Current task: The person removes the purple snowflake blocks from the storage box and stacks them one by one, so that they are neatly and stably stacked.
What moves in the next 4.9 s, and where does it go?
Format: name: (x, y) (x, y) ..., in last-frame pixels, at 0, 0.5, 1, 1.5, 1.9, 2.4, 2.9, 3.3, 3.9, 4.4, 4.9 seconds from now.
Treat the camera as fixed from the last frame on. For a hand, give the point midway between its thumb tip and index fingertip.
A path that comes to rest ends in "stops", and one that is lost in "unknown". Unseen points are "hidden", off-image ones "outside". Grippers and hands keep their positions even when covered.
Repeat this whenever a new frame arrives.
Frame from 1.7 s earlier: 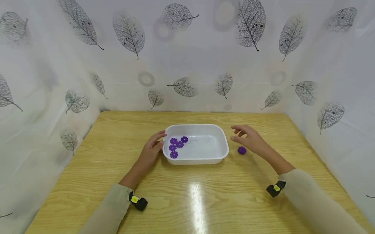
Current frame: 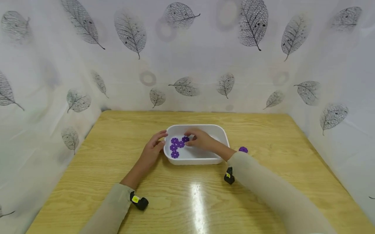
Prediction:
purple snowflake block: (185, 139) (188, 141) (188, 143) (188, 142) (188, 143) (188, 140) (189, 137) (194, 137) (207, 135) (219, 134) (234, 136)
right hand: (185, 140) (186, 142) (187, 144) (187, 144) (186, 145) (186, 143) (186, 140) (192, 140) (205, 137) (217, 136) (232, 137)

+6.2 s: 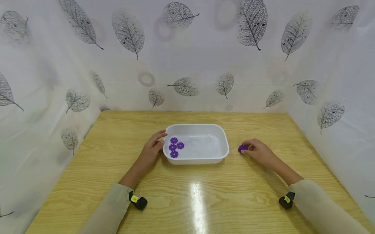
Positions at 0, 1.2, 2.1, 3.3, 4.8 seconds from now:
right hand: (242, 148) (243, 150) (242, 151) (238, 128) (179, 145)

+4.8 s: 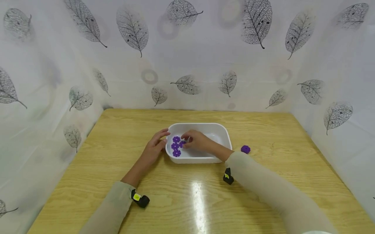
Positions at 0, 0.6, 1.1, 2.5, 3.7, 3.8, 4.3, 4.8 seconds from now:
purple snowflake block: (183, 144) (183, 144) (184, 144) (190, 130) (245, 135) (247, 137) (249, 145) (248, 147)
right hand: (182, 143) (182, 145) (182, 144) (188, 131) (244, 136) (246, 137) (248, 145) (247, 147)

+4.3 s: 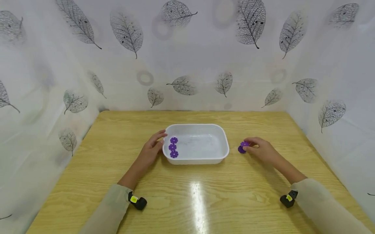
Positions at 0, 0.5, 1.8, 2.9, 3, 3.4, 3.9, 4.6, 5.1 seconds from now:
right hand: (244, 144) (243, 146) (243, 147) (203, 130) (194, 133) (177, 144) (172, 151) (175, 151) (175, 151)

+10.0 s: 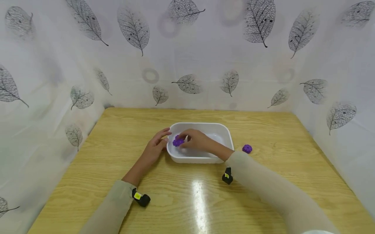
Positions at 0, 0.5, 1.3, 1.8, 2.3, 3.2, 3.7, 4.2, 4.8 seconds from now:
purple snowflake block: (179, 141) (200, 134) (241, 132) (251, 141) (249, 146) stops
right hand: (179, 143) (198, 137) (239, 134) (250, 143) (249, 146) (248, 148) (248, 147) (247, 148) (251, 136)

